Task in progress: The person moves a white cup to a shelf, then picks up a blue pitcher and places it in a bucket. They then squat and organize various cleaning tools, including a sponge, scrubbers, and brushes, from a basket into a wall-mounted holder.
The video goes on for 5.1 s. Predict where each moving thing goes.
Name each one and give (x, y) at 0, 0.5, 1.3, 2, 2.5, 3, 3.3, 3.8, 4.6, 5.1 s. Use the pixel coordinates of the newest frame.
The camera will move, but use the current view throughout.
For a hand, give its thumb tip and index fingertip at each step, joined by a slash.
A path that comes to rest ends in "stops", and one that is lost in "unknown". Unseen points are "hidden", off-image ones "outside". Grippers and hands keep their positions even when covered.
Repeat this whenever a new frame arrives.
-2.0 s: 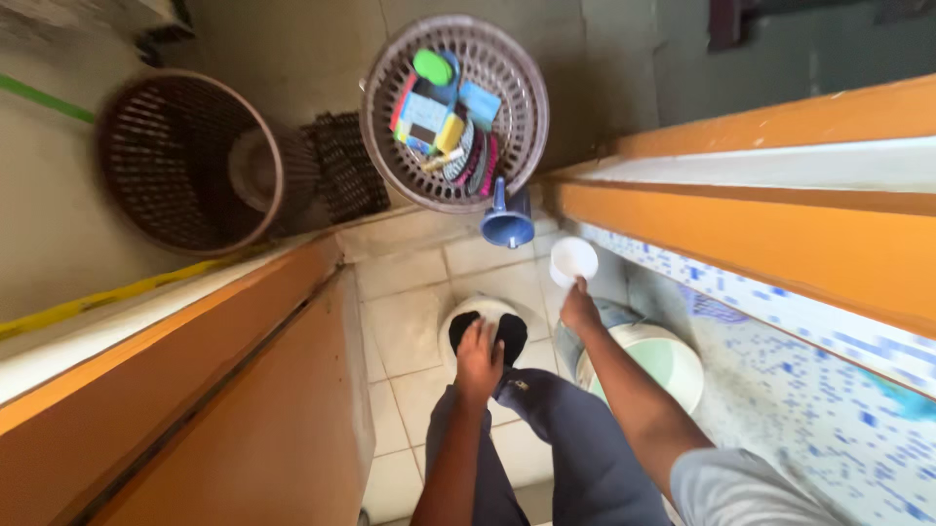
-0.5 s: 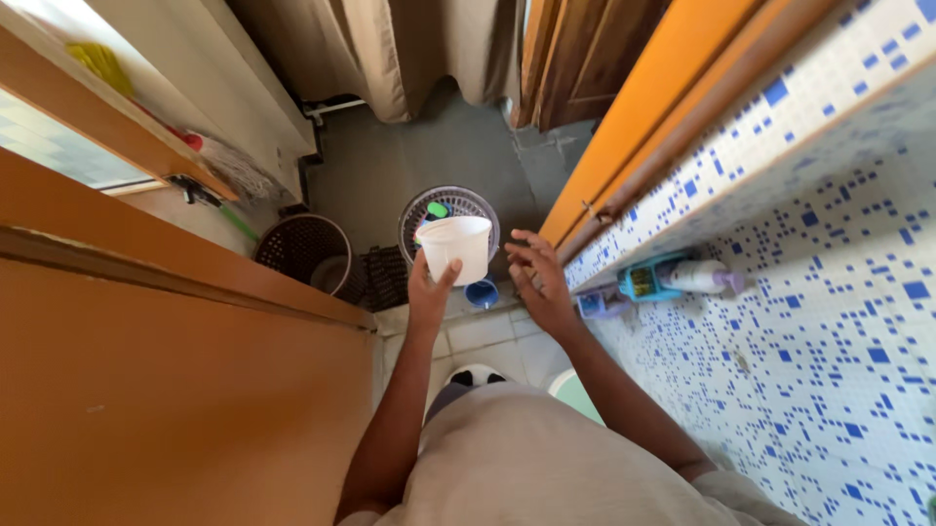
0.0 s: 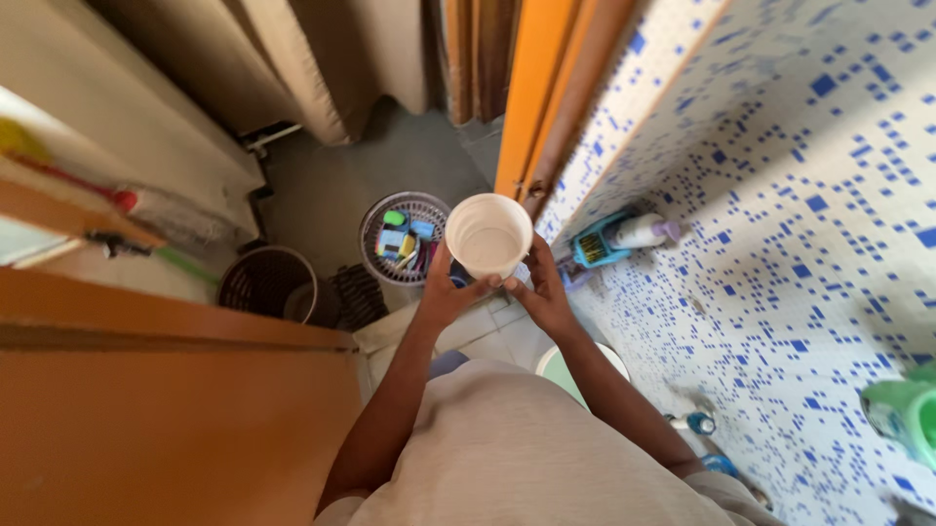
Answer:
white plastic cup: (488, 237) (576, 240) (593, 272) (616, 399) (666, 492) outside outside outside outside outside
left hand: (498, 281)/(471, 228) (555, 278)/(550, 207) (549, 291)/(571, 250) (583, 418)/(638, 367) (650, 514)/(712, 478) outside outside outside outside outside
right hand: (504, 283)/(521, 231) (558, 275)/(596, 234) (592, 297)/(610, 288) (569, 405)/(644, 414) (613, 492)/(689, 520) (629, 508)/outside (641, 513)/outside (636, 517)/(678, 508) outside outside

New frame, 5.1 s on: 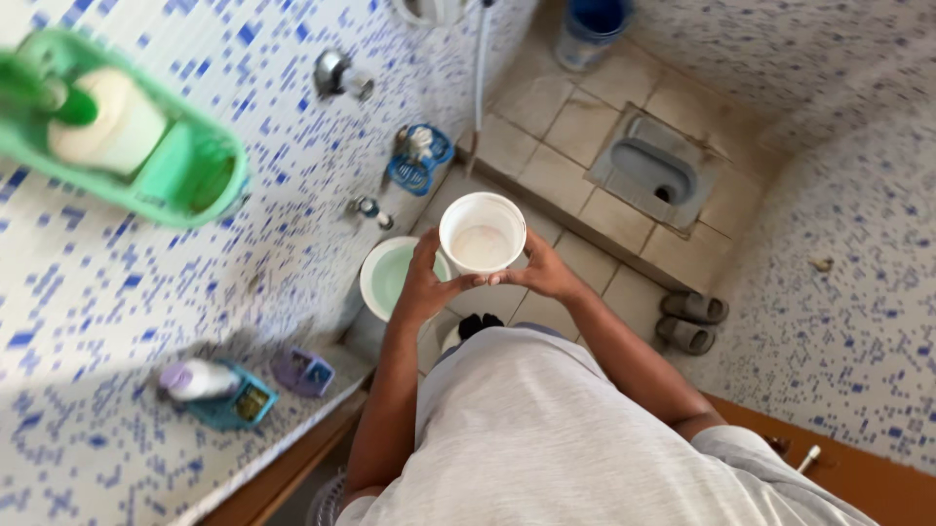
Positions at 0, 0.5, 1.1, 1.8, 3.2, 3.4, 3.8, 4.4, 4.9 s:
white plastic cup: (483, 234) (643, 219) (743, 124) outside outside outside outside outside outside
left hand: (485, 282)/(455, 224) (601, 260)/(588, 206) (690, 179)/(686, 134) outside outside outside outside outside outside
right hand: (492, 280)/(498, 216) (621, 260)/(643, 230) (733, 167)/(724, 151) outside outside outside outside outside outside

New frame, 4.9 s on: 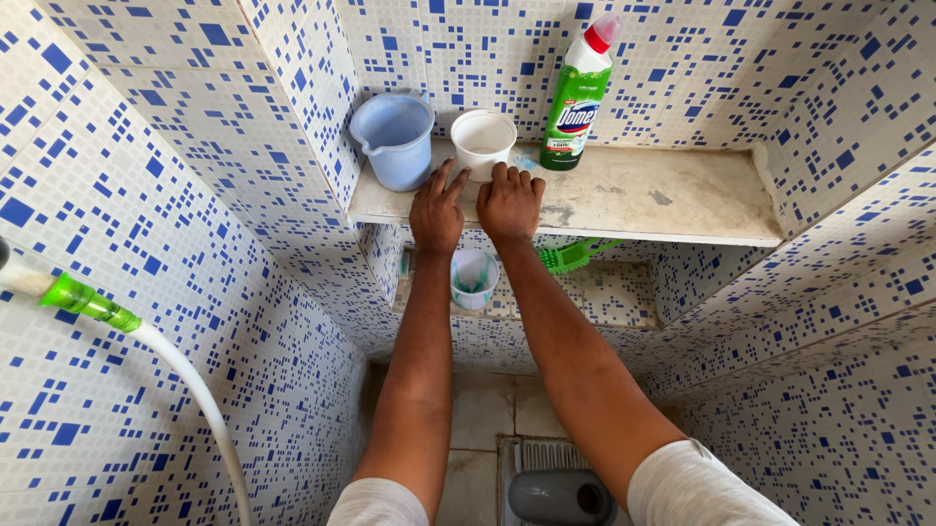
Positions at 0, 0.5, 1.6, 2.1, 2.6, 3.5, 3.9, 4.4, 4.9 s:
left hand: (446, 201)/(466, 169) (445, 211)/(459, 191) outside outside outside outside outside outside outside

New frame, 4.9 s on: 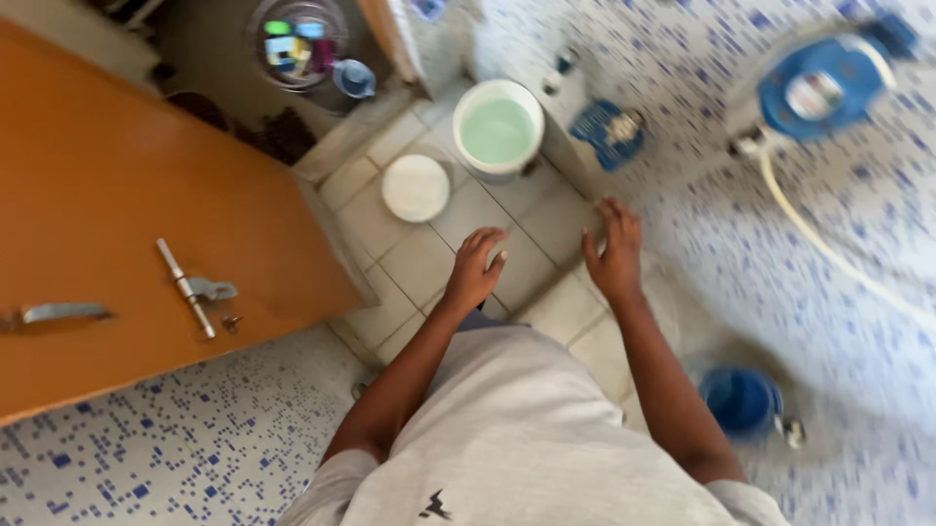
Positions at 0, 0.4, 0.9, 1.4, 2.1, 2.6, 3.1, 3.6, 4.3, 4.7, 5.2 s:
dark blue plastic pitcher: (352, 79) (352, 79) (352, 79) (352, 79) (352, 79) (352, 79) (352, 79) (352, 79) (353, 57) (301, 40) (257, 36)
left hand: (504, 255)/(504, 236) (387, 191)/(383, 175) (354, 19)/(348, 8) (329, 27)/(325, 17) (288, 30)/(284, 21) (287, 45)/(283, 36) (309, 66)/(306, 59) (339, 91)/(335, 84) (338, 102)/(337, 99) (318, 65)/(319, 64) (300, 46)/(305, 52)
right hand: (588, 232)/(601, 205) (473, 107)/(470, 74) outside outside outside outside (325, 24)/(333, 24) (366, 92)/(365, 85) (372, 70)/(372, 59) (333, 61)/(327, 41) (310, 81)/(289, 54)

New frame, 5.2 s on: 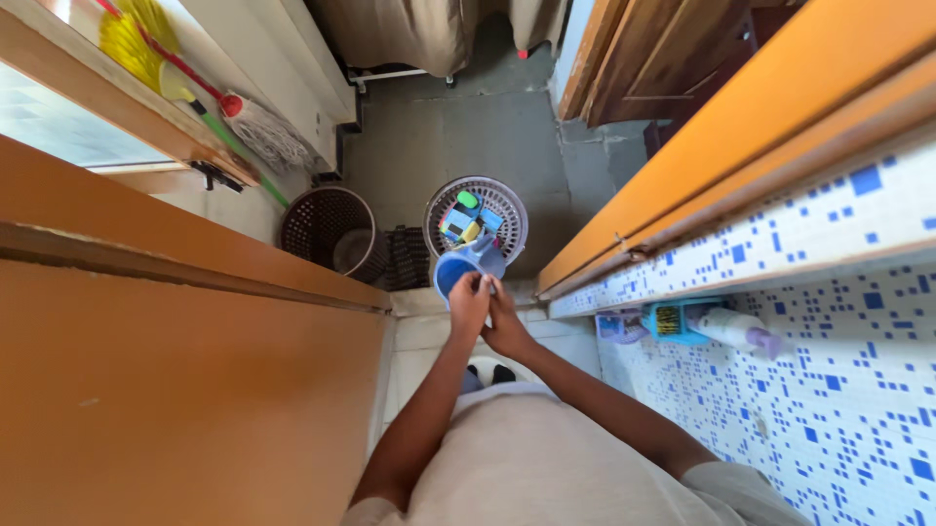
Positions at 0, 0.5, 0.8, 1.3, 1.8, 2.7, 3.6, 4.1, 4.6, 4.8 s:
dark blue plastic pitcher: (465, 270) (498, 273) (541, 283) (609, 293) (634, 334) (670, 350) (689, 412) (666, 407) (650, 394) (652, 379)
left hand: (488, 276)/(485, 275) (505, 282)/(501, 280) (555, 296)/(554, 290) (640, 306)/(626, 264) (663, 369)/(667, 299) (753, 413)/(746, 352) (749, 474)/(779, 439) (732, 430)/(720, 417) (706, 437)/(699, 423) (704, 438)/(697, 422)
right hand: (478, 320)/(476, 287) (521, 325)/(523, 301) (590, 297)/(602, 292) (679, 313)/(668, 321) (742, 381)/(720, 388) (770, 470)/(759, 453) (792, 505)/(795, 483) (805, 516)/(809, 484) outside/(775, 487) outside/(768, 480)

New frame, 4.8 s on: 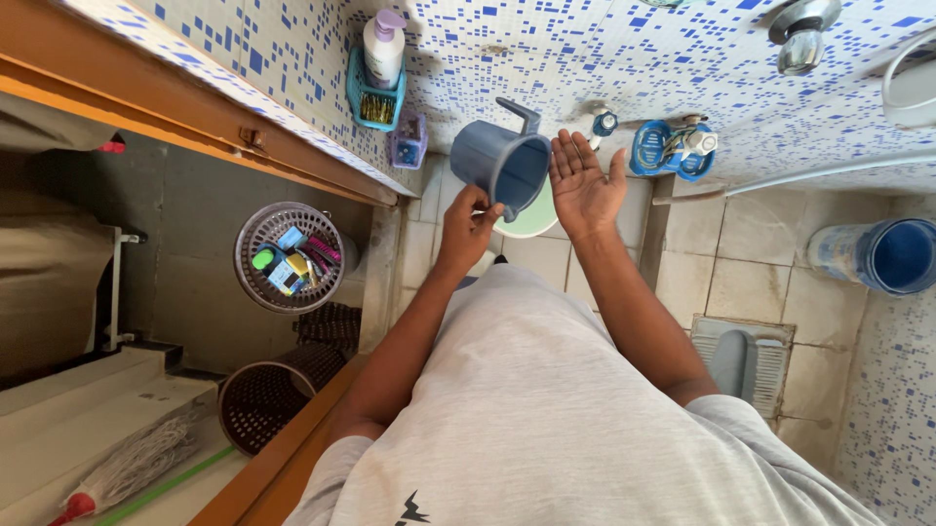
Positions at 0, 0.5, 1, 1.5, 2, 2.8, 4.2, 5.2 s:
dark blue plastic pitcher: (502, 165) (502, 167) (503, 167) (480, 148) (487, 171) (524, 211) (521, 171) (521, 171)
left hand: (502, 206)/(486, 207) (473, 189)/(466, 190) (469, 192)/(458, 187) (479, 196)/(467, 193) (484, 196)/(473, 193) (486, 190)/(484, 183) (488, 197)/(490, 199) (436, 179)/(438, 178)
right hand: (626, 150)/(575, 135) (551, 160)/(554, 149) (541, 166)/(548, 162) (540, 169)/(549, 153) (534, 173)/(544, 149) (541, 205)/(560, 210) (568, 214)/(574, 217) (508, 162)/(505, 160)

